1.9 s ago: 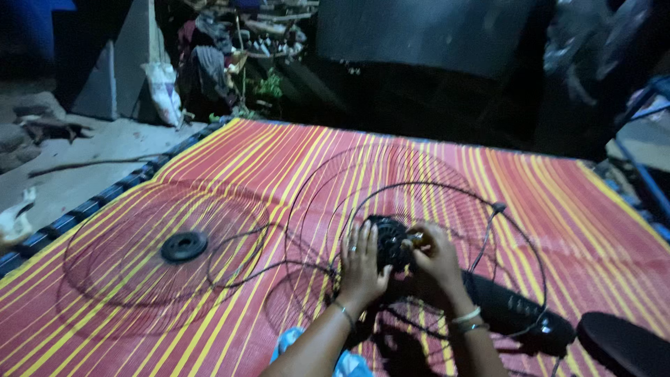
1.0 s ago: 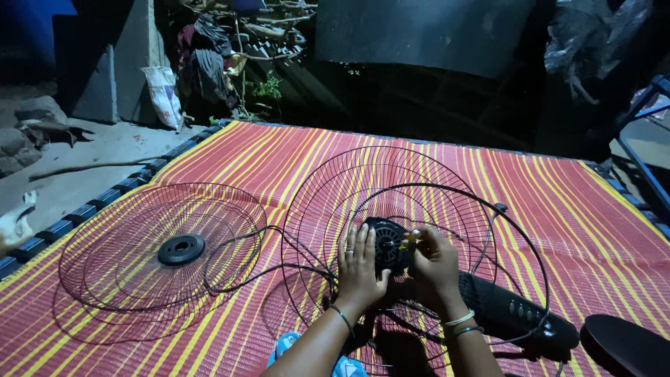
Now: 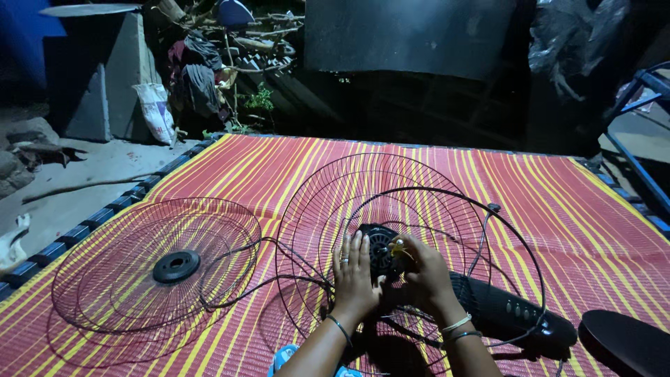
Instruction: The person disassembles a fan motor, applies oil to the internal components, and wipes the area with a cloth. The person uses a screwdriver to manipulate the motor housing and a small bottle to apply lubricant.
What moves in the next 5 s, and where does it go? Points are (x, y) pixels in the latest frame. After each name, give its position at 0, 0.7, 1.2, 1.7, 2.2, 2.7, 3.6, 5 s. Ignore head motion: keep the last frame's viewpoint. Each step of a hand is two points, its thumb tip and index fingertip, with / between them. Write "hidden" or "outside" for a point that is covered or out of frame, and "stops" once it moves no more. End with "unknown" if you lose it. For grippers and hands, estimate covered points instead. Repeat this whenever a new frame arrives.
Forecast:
yellow-handled screwdriver: (396, 248) (398, 248) (411, 240) (412, 240) (422, 238) (422, 244) (405, 246) (390, 243)
right hand: (410, 270)/(399, 236) (405, 265)/(405, 234) (409, 251)/(417, 223) (404, 255)/(417, 219) (421, 257)/(428, 228) (422, 245)/(426, 228) (410, 258)/(411, 227) (391, 251)/(395, 235)

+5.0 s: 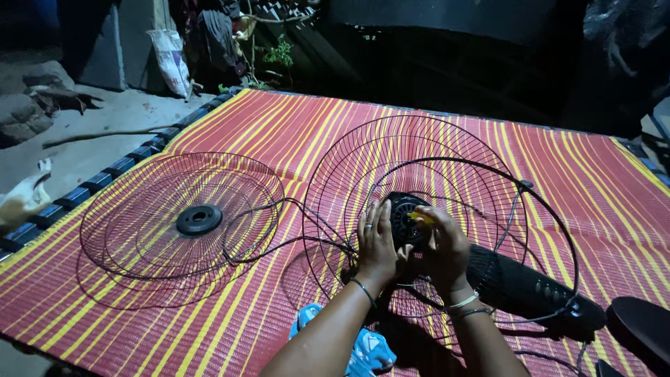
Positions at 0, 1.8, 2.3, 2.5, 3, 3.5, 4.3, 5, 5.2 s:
yellow-handled screwdriver: (421, 217) hidden hidden hidden (422, 214) (424, 216) (469, 217) (424, 219) (408, 222)
left hand: (410, 242)/(386, 202) (404, 226)/(403, 224) (404, 226)/(402, 221) (403, 231)/(403, 221) (406, 230)/(408, 228) (401, 237)/(406, 229) (401, 235)/(389, 209) (406, 243)/(382, 205) (405, 242)/(383, 204)

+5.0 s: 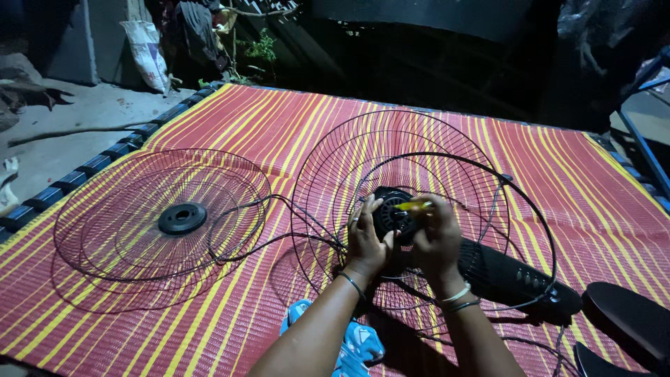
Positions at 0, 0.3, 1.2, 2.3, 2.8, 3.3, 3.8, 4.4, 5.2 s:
yellow-handled screwdriver: (411, 206) (396, 209) (394, 212) (392, 216) (393, 215) (398, 211) (394, 213) (395, 215) (407, 207)
left hand: (393, 231)/(371, 194) (392, 230)/(371, 193) (391, 229)/(377, 200) (388, 233)/(388, 214) (390, 235)/(390, 214) (393, 230)/(391, 212) (390, 231)/(391, 212) (391, 230)/(392, 213) (384, 219)/(379, 217)
right hand: (420, 217)/(422, 198) (399, 220)/(403, 203) (393, 226)/(402, 207) (395, 227)/(395, 200) (395, 228)/(398, 209) (397, 220)/(400, 194) (392, 220)/(395, 204) (395, 227)/(397, 205) (411, 218)/(414, 201)

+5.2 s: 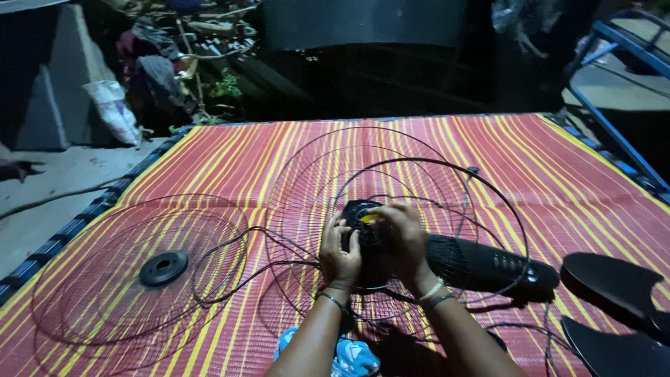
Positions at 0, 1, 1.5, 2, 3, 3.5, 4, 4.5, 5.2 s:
yellow-handled screwdriver: (368, 219) (362, 222) (361, 225) (397, 231) (470, 244) (464, 335) (466, 357) outside outside
blue patterned cloth: (330, 353) (330, 353) (330, 353) (330, 353) (330, 353) (330, 353) (330, 353) (330, 353) (379, 313)
wire rear fan grille: (371, 226) (371, 226) (371, 226) (371, 226) (371, 226) (371, 226) (371, 226) (367, 242) (359, 241)
left hand: (354, 232)/(348, 231) (366, 239)/(365, 225) (367, 244)/(364, 229) (368, 246)/(364, 228) (365, 254)/(351, 219) (369, 250)/(354, 216) (367, 249)/(352, 213) (341, 224)/(319, 209) (266, 230)/(301, 220)
right hand: (375, 228)/(374, 211) (367, 234)/(369, 214) (365, 245)/(359, 220) (364, 244)/(362, 229) (469, 236)/(463, 228) (451, 317)/(458, 316) (438, 336)/(436, 327) (363, 342)/(364, 329) (414, 287)/(426, 277)

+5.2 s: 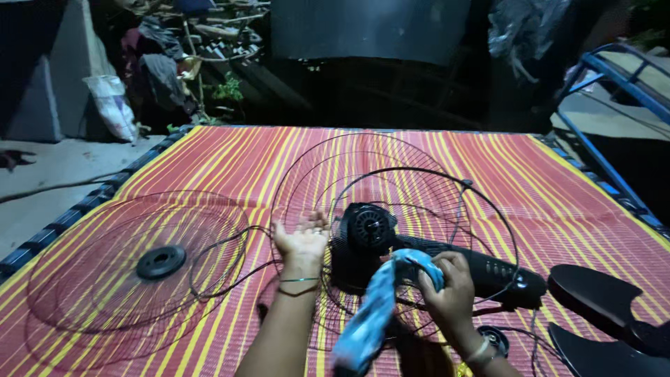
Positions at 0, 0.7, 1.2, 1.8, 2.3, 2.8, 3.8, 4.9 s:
blue patterned cloth: (385, 298) (362, 310) (348, 307) (356, 300) (356, 299) (429, 254) (365, 297) (395, 265)
wire rear fan grille: (368, 230) (373, 232) (374, 232) (375, 228) (376, 230) (375, 234) (378, 232) (390, 224)
left hand: (273, 220)/(307, 212) (350, 229)/(335, 204) (351, 230)/(338, 205) (352, 229)/(337, 205) (353, 229)/(338, 205) (351, 232)/(336, 208) (353, 230)/(338, 204) (304, 254)/(263, 220)
right hand: (415, 278)/(427, 270) (371, 320)/(367, 297) (368, 329)/(355, 300) (381, 334)/(355, 307) (378, 334)/(357, 309) (437, 272)/(429, 261) (392, 306)/(373, 297) (407, 307)/(397, 264)

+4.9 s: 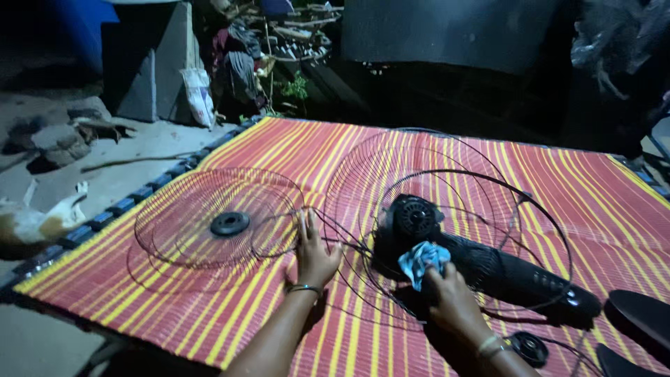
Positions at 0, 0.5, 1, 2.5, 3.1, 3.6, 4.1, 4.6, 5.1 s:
blue patterned cloth: (423, 262) (350, 229) (447, 168) (361, 293) (452, 240) (347, 226) (381, 198) (434, 285) (364, 283)
wire rear fan grille: (421, 220) (416, 220) (403, 228) (407, 223) (409, 225) (420, 227) (416, 223) (405, 213) (406, 219)
left hand: (339, 244)/(307, 209) (341, 251)/(344, 242) (343, 253)/(342, 247) (332, 249)/(337, 252) (337, 248)/(339, 245) (339, 256)/(337, 236) (339, 255)/(335, 237) (333, 247)/(328, 241) (333, 249)/(310, 211)
right hand: (433, 307)/(426, 265) (361, 264)/(353, 242) (451, 177)/(446, 157) (381, 309)/(371, 291) (435, 274)/(453, 238) (354, 247)/(338, 226) (373, 217)/(384, 198) (440, 306)/(445, 305) (376, 311)/(372, 303)

